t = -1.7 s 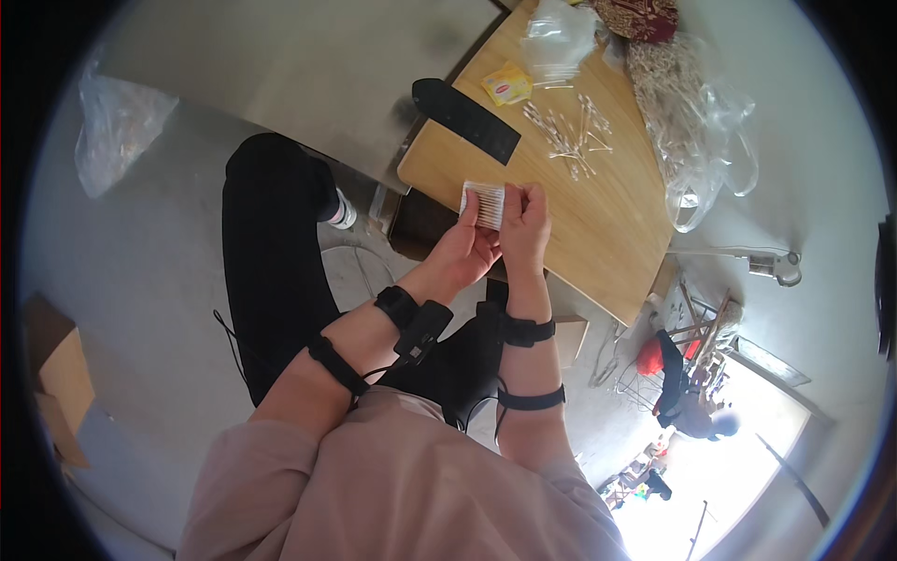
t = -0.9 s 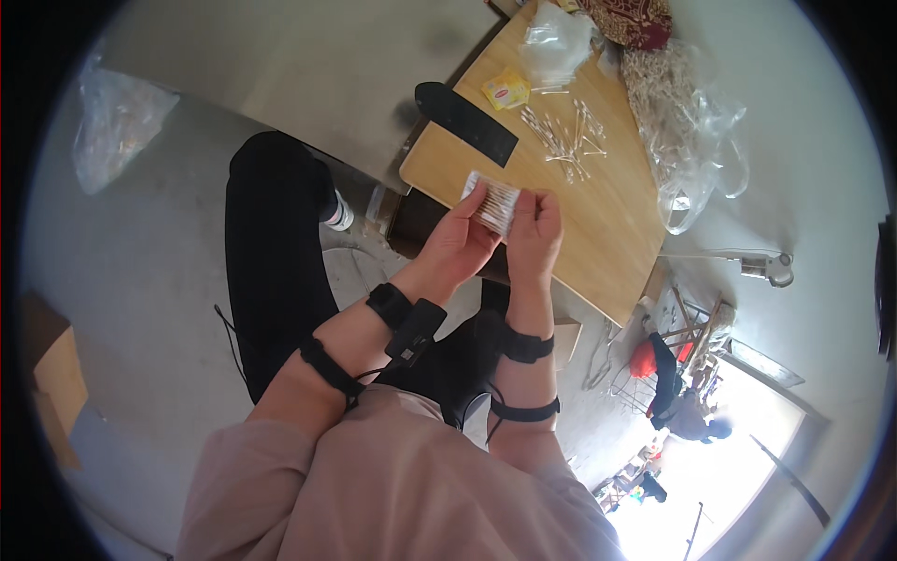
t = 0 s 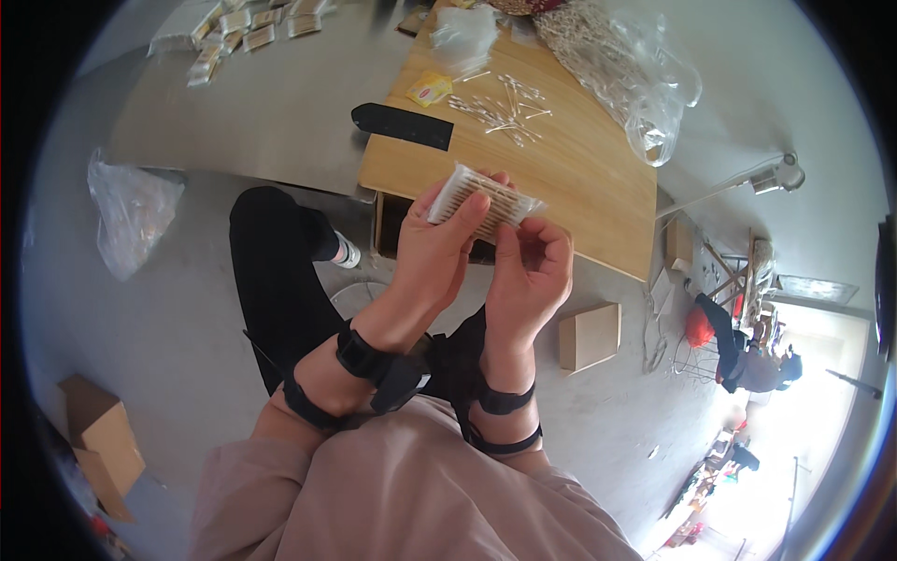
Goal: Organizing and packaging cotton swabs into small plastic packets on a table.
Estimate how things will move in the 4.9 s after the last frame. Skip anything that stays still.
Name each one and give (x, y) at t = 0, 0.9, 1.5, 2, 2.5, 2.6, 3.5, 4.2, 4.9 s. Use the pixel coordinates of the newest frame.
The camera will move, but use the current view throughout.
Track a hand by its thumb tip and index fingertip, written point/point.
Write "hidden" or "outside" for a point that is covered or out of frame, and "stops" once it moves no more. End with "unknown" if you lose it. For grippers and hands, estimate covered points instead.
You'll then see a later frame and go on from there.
filled clear packet of cotton swabs: (484, 203) (498, 228) (488, 224) (490, 227) (491, 236) (490, 236) (505, 216) (505, 232) (503, 225)
left hand: (479, 195)/(485, 174) (507, 220)/(511, 198) (487, 178)/(498, 176) (481, 184)/(490, 176) (487, 188)/(500, 185) (482, 186)/(494, 184) (504, 210)/(498, 165) (521, 240)/(529, 191) (514, 238)/(525, 198)
right hand: (498, 226)/(522, 226) (533, 247)/(541, 231) (520, 234)/(516, 222) (520, 226)/(517, 221) (530, 232)/(518, 231) (529, 230)/(516, 230) (540, 232)/(518, 219) (497, 240)/(479, 228) (480, 264)/(470, 233)

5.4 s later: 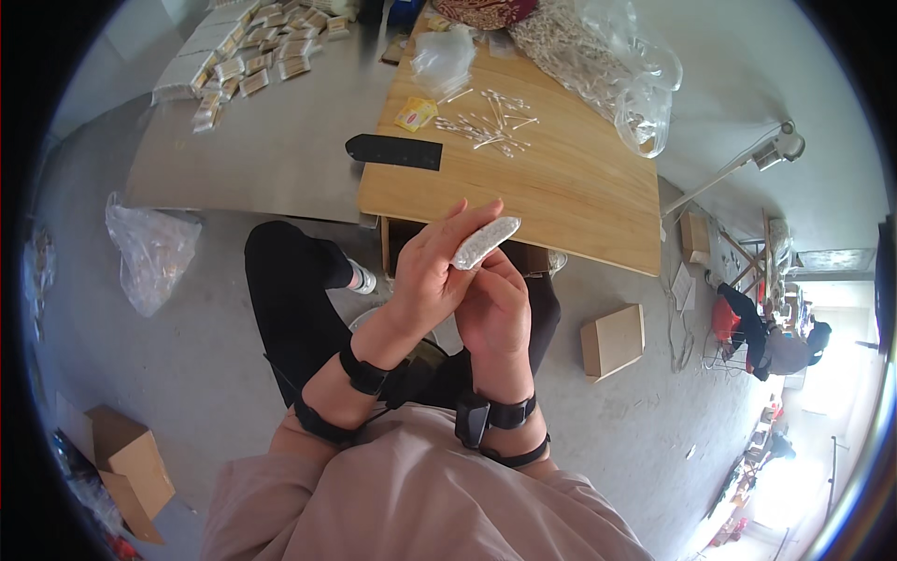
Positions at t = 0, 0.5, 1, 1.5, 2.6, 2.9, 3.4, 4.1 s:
filled clear packet of cotton swabs: (486, 243) (484, 248) (429, 220) hidden hidden hidden hidden hidden
small clear plastic bag: hidden hidden hidden hidden (435, 81) (435, 89) (427, 272) (422, 263)
left hand: (482, 246)/(492, 211) (487, 245)/(496, 220) (439, 241)/(437, 222) (285, 102)/(297, 107) (437, 107)/(430, 87) (427, 96)/(422, 87) (423, 270)/(422, 273) (428, 269)/(429, 278)
right hand: (476, 273)/(461, 239) (482, 272)/(468, 240) (451, 256)/(445, 239) (439, 261)/(436, 254) (489, 188)/(507, 176) (488, 186)/(507, 174) (433, 271)/(428, 267) (437, 284)/(434, 265)

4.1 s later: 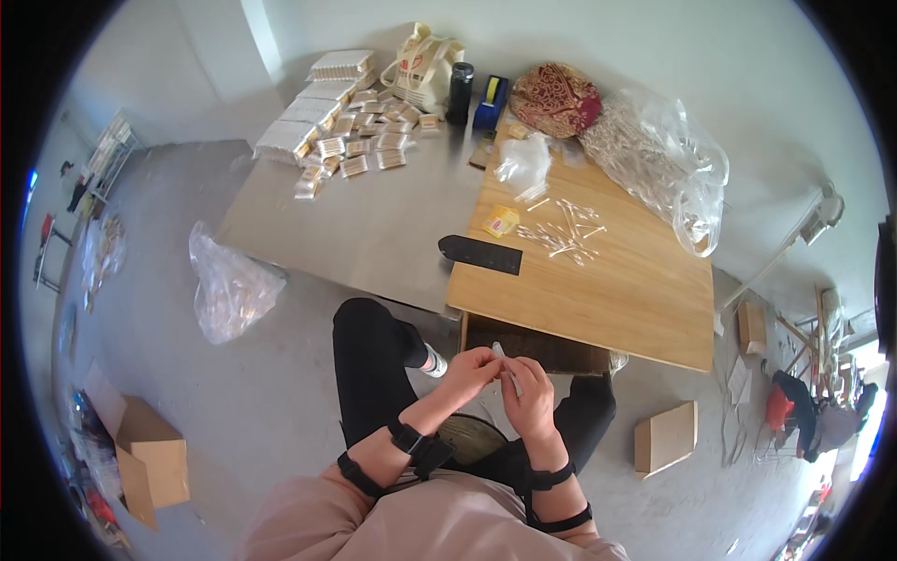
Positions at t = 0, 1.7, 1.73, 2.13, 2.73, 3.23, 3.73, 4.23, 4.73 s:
small clear plastic bag: (498, 355) (383, 257) (381, 256) (412, 233) (448, 247) (455, 250) stops
bunch of wooden cotton swabs: (554, 241) (554, 241) (554, 241) (554, 241) (554, 241) (554, 241) (516, 265) (525, 274) (525, 272)
left hand: (501, 361)/(500, 369) (415, 272)/(416, 249) (415, 270)/(416, 248) (430, 250)/(442, 238) (468, 267)/(483, 242) (502, 274)/(501, 251) (504, 273)/(507, 251) (512, 296)/(520, 275) (512, 296)/(519, 267)
right hand: (508, 375)/(507, 358) (552, 298)/(560, 285) (553, 298)/(560, 285) (553, 300)/(561, 289) (552, 297)/(560, 288) (544, 271)/(548, 258) (527, 284)/(527, 269) (539, 291)/(539, 286) (543, 296)/(536, 286)

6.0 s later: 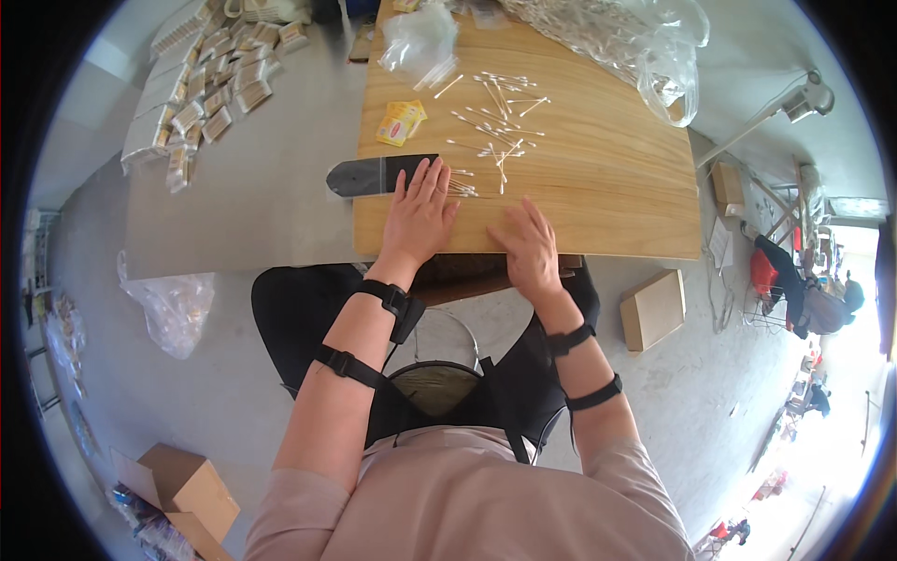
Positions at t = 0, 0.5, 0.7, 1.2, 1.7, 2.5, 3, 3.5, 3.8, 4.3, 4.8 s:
right hand: (509, 242)/(492, 227) (476, 212)/(477, 187) (470, 218)/(471, 192) (474, 193)/(477, 194) (473, 200)/(474, 197) (474, 199)/(473, 197) (435, 194)/(446, 164) (494, 180)/(508, 169) (488, 178)/(494, 177) (462, 176)/(464, 174) (459, 174)/(462, 170)

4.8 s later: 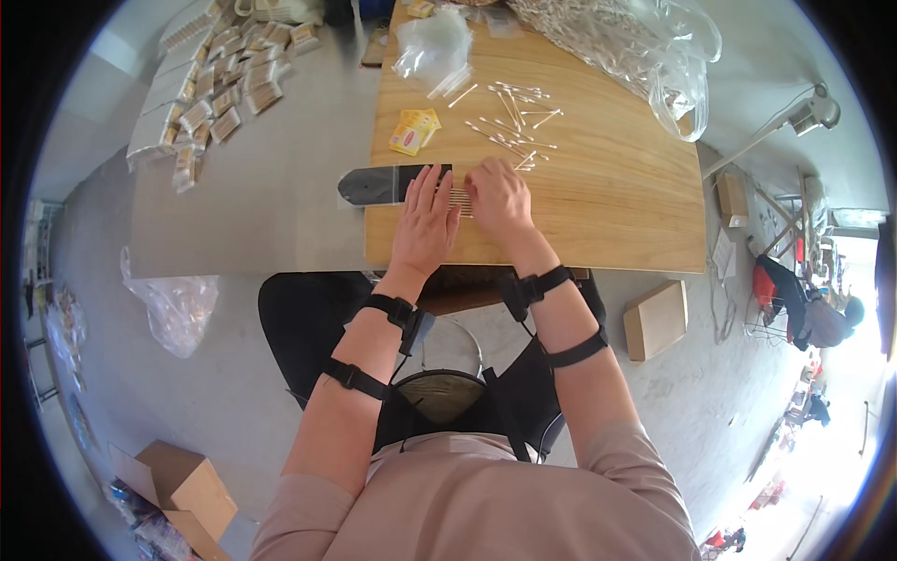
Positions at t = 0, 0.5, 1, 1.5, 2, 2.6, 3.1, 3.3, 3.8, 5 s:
right hand: (470, 183)/(473, 180) (523, 174)/(525, 170) (513, 168)/(513, 163) (465, 176)/(466, 176) (487, 174)/(478, 163) (486, 172)/(475, 166) (487, 211)/(481, 219) (485, 210)/(481, 218) (483, 206)/(481, 211) (480, 191)/(480, 198)

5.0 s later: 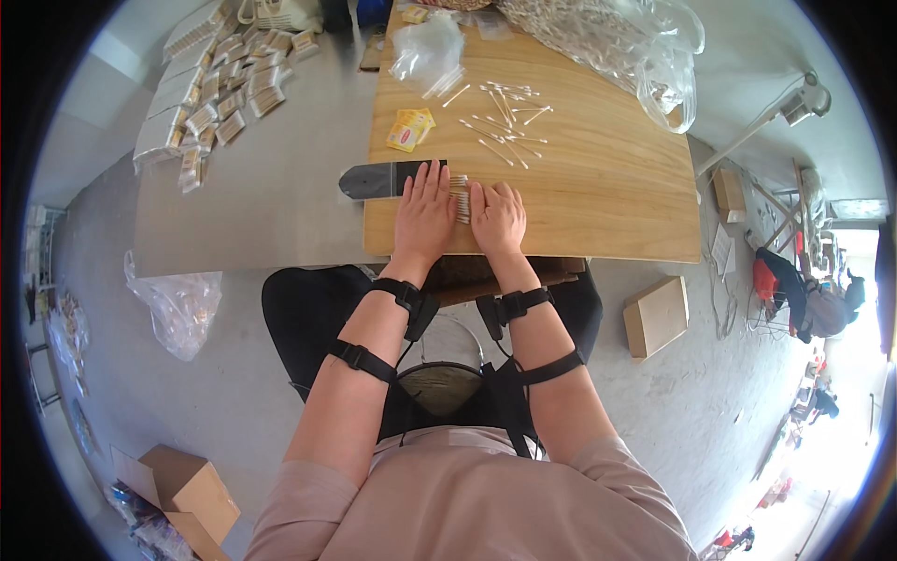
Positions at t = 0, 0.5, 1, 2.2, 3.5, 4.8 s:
bunch of wooden cotton swabs: (458, 201) (458, 202) (458, 205) (414, 183) (391, 182) (392, 181)
right hand: (474, 186)/(474, 193) (472, 181)/(474, 186) (475, 192)/(476, 177) (437, 197)/(431, 163) (401, 199)/(411, 161) (415, 163)/(428, 138)

